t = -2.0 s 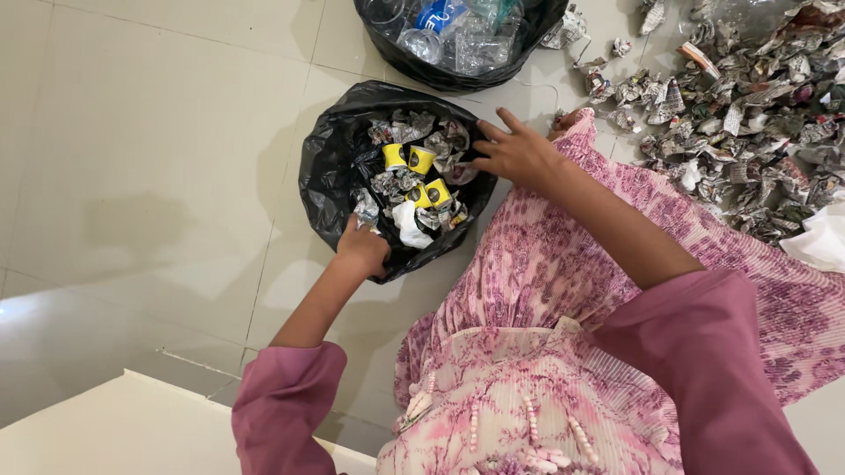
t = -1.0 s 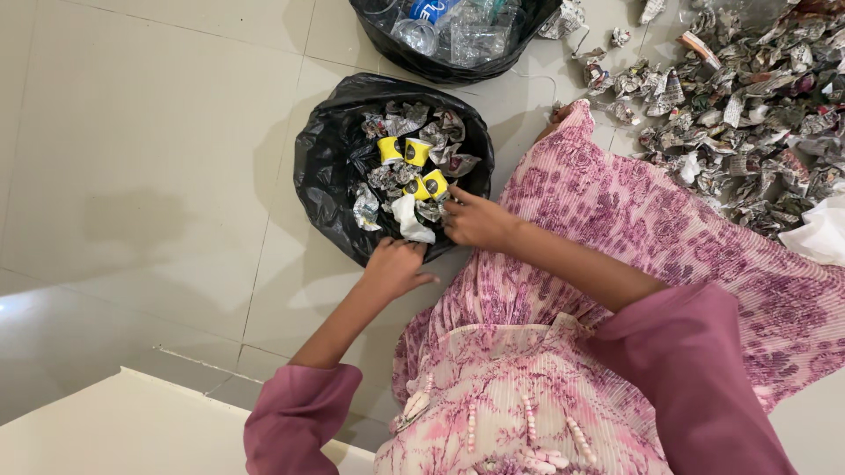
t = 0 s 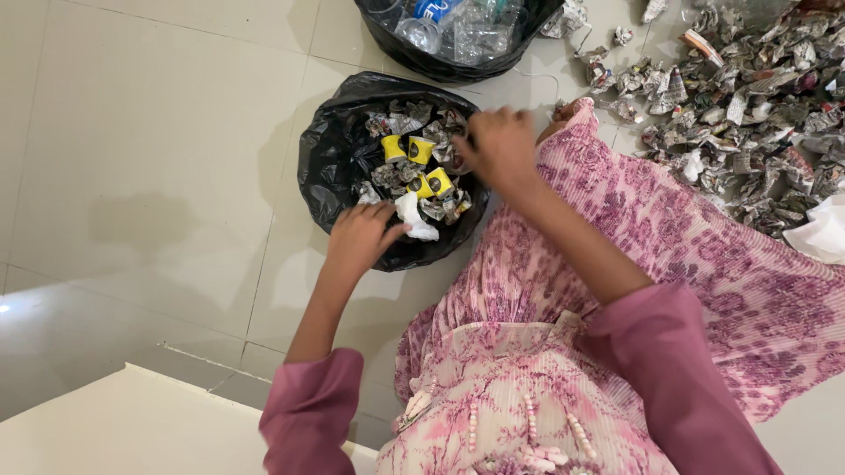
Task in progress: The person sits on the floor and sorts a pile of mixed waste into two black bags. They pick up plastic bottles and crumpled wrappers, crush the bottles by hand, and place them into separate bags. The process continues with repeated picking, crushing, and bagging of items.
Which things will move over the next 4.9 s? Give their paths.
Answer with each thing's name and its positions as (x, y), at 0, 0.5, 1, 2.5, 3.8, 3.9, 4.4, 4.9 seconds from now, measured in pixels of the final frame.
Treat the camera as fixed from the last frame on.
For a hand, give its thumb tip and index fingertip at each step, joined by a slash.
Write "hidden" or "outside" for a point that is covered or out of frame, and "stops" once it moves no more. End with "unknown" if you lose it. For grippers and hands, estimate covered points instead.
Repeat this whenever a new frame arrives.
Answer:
black bag of plastic bottles and cups: (457, 34) (457, 34) (457, 34) outside outside outside outside outside
left hand: (410, 227)/(394, 208) (438, 189)/(432, 159) (435, 188)/(423, 161) (579, 278)/(580, 235) (571, 261)/(562, 239) (568, 261)/(562, 236) (569, 250)/(564, 228) (572, 247)/(562, 237)
right hand: (457, 143)/(477, 132) (483, 103)/(499, 111) (455, 83)/(457, 77) (557, 19)/(571, 42) outside outside outside outside

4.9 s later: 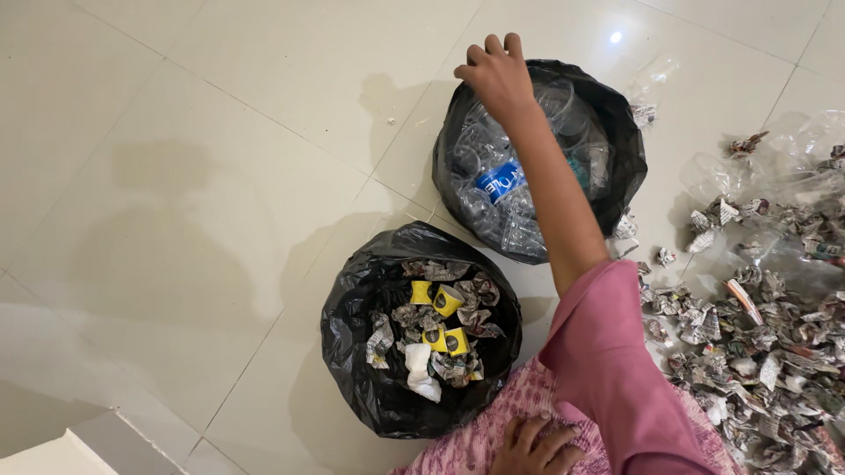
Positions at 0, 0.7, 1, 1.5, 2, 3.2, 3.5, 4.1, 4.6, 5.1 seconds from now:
black bag of plastic bottles and cups: (539, 160) (540, 155) (540, 153) (549, 149) (549, 149) (573, 154) (569, 155) (570, 149) (575, 152) (559, 178)
left hand: (579, 466)/(571, 450) (580, 457)/(564, 447) (576, 454)/(566, 441) (576, 465)/(578, 440) (587, 467)/(590, 437) (642, 437)/(643, 405) (635, 429)/(639, 403) (623, 431)/(637, 400) (620, 432)/(640, 401) (627, 443)/(638, 400)
right hand: (476, 73)/(464, 77) (488, 57)/(497, 52) (494, 53)/(494, 47) (535, 82)/(540, 60) (762, 390)/(775, 374) (638, 206)/(640, 229) (632, 206)/(636, 226) (615, 210)/(628, 226) (648, 180)/(657, 198) (666, 180)/(697, 194)

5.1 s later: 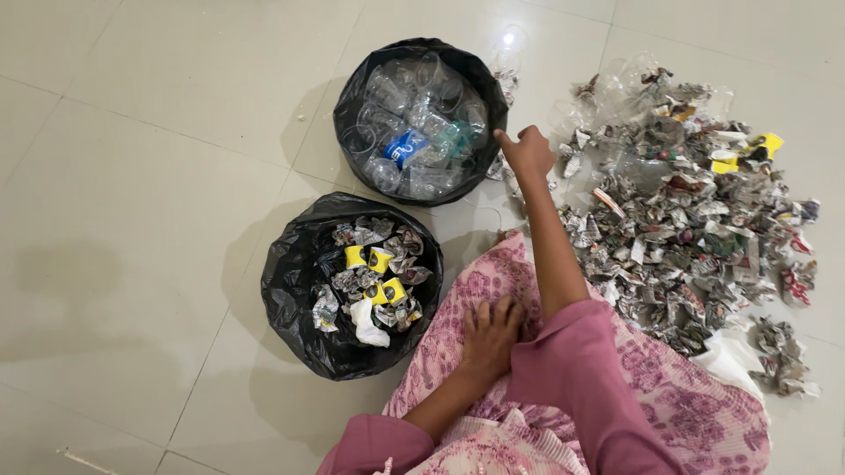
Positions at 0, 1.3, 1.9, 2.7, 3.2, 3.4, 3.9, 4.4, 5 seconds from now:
crumpled dark green newspaper scrap: hidden (674, 220) (696, 239) (588, 319) (488, 346) (431, 344) (293, 338) (306, 286) (306, 286)
crumpled green and white newspaper scrap: hidden (683, 308) (680, 316) (611, 317) (489, 347) (451, 340) (367, 324) (337, 297) (337, 297)
left hand: (519, 341)/(518, 303) (661, 255)/(688, 218) (685, 248)/(697, 245) (597, 345)/(590, 294) (503, 357)/(502, 308) (443, 342)/(482, 319) (311, 335)/(284, 325) (300, 338)/(281, 336) (267, 340)/(248, 333)
right hand: (497, 133)/(523, 139) (666, 317)/(683, 306) (665, 320)/(686, 308) (600, 324)/(607, 302) (494, 360)/(493, 344) (468, 376)/(469, 363) (363, 329)/(368, 306) (417, 347)/(398, 320) (428, 319)/(420, 317)

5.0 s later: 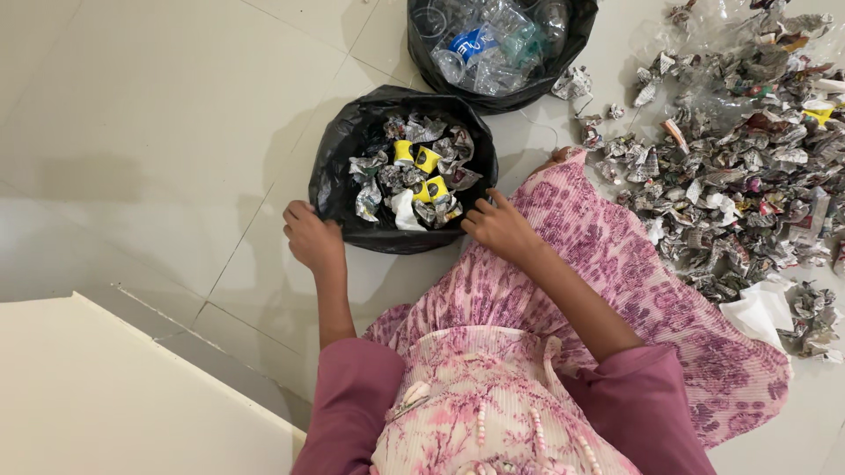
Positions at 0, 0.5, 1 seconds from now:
left hand: (323, 220)/(307, 208) (327, 139)/(323, 116) (362, 157)/(367, 142)
right hand: (482, 229)/(474, 225) (444, 254)/(434, 248) (446, 237)/(437, 223)

